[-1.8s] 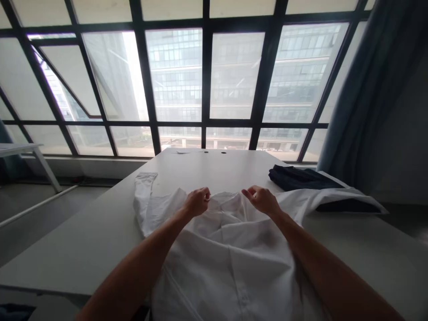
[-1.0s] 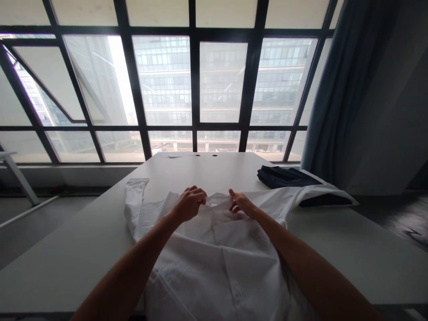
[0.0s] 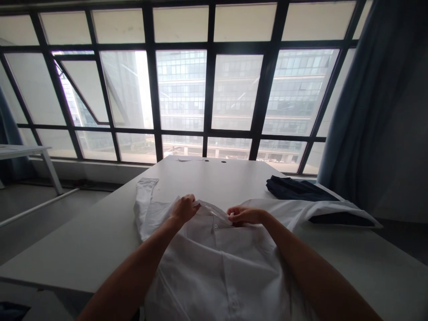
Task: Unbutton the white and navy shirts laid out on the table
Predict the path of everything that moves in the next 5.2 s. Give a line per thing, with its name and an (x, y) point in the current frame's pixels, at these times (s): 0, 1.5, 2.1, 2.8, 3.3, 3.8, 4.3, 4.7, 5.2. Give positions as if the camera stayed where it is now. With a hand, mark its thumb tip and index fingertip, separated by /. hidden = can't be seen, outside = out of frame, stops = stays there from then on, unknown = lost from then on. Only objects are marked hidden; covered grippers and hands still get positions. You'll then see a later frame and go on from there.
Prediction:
left hand: (198, 204)/(194, 204) (202, 198)/(201, 191) (209, 220)/(210, 220) (216, 218)/(217, 220) (216, 222)/(218, 224) (205, 206)/(207, 207) (212, 200)/(210, 203) (215, 214)/(212, 217) (220, 215)/(217, 221)
right hand: (229, 219)/(229, 219) (240, 197)/(240, 195) (212, 224)/(216, 227) (219, 217)/(220, 219) (223, 222)/(222, 226) (216, 225)/(229, 236) (219, 218)/(221, 222) stops

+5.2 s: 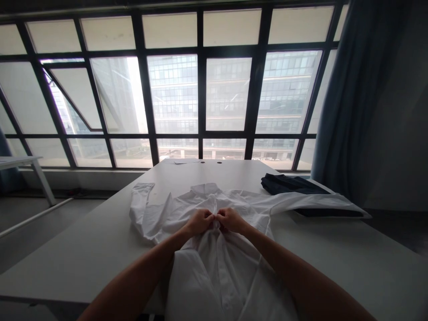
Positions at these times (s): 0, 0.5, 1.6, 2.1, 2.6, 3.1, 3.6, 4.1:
white button-up shirt: (217, 251) (217, 252) (131, 212) (137, 207) (133, 213) stops
navy shirt: (294, 186) (294, 186) (294, 186) (294, 186) (316, 195) (318, 191) (220, 237) (223, 229)
left hand: (216, 216)/(214, 222) (210, 207)/(210, 212) (172, 211)/(166, 204) (181, 193)/(174, 191) unknown
right hand: (217, 216)/(217, 222) (219, 218)/(220, 223) (237, 212)/(240, 204) (246, 207)/(249, 202) (274, 190)/(274, 187) (297, 182)/(296, 181) (243, 222)/(244, 214) (243, 196)/(243, 194)

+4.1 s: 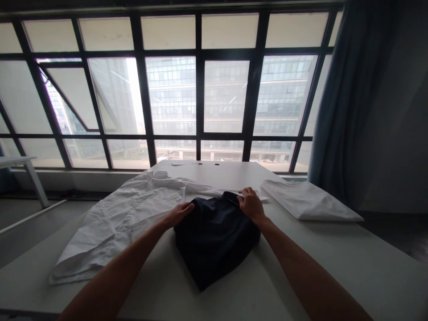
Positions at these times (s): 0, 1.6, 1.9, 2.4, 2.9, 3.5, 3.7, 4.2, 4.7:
navy shirt: (215, 234) (227, 246) (212, 269) (213, 271) (211, 269) (206, 266) (204, 269) (207, 267) (207, 266)
left hand: (196, 209)/(197, 211) (184, 194)/(191, 205) (209, 235)/(213, 225) (202, 232)/(194, 235) (197, 216)/(195, 216) (185, 202)/(188, 200) (203, 227)/(206, 221) (205, 226)/(205, 225) (206, 228)/(206, 230)

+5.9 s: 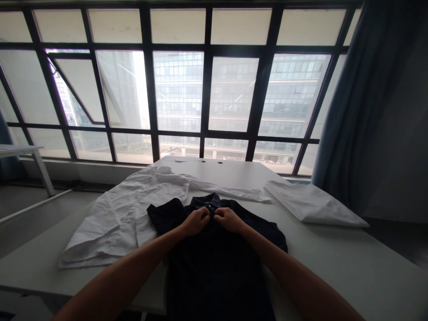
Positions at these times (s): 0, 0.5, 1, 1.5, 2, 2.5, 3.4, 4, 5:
left hand: (209, 217)/(209, 219) (210, 217)/(209, 218) (210, 217)/(208, 219) (213, 217)/(210, 220) (210, 214)/(208, 216) (208, 222)/(206, 224) (210, 213)/(213, 205) (208, 219)/(211, 213) (212, 223)/(214, 222)
right hand: (215, 218)/(216, 220) (213, 219)/(217, 221) (215, 219)/(217, 222) (214, 217)/(214, 218) (214, 216)/(214, 220) (227, 218)/(231, 221) (216, 214)/(214, 216) (217, 220)/(211, 214) (222, 223)/(217, 222)

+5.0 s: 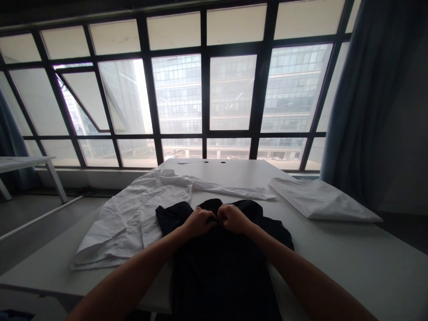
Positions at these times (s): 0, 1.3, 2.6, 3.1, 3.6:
navy shirt: (221, 260) (221, 258) (222, 257) (221, 254) (220, 251)
left hand: (215, 223)/(217, 222) (213, 217)/(209, 220) (214, 213)/(217, 210) (190, 192)/(191, 190) (185, 215)/(188, 212)
right hand: (225, 222)/(220, 222) (214, 215)/(215, 217) (217, 212)/(216, 213) (228, 201)/(227, 203) (253, 220)/(251, 216)

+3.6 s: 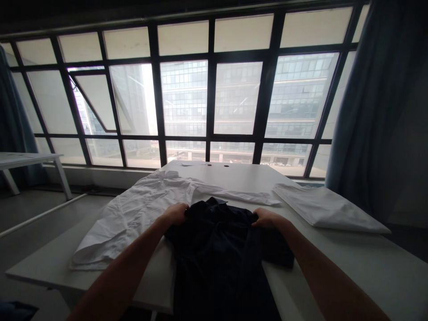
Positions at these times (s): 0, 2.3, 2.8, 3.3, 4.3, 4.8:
navy shirt: (221, 257) (143, 204) stops
white button-up shirt: (325, 208) (325, 208) (325, 208) (330, 210) (245, 234) (225, 226)
left hand: (187, 218)/(190, 215) (189, 204)/(184, 197) (193, 196)/(187, 191) unknown

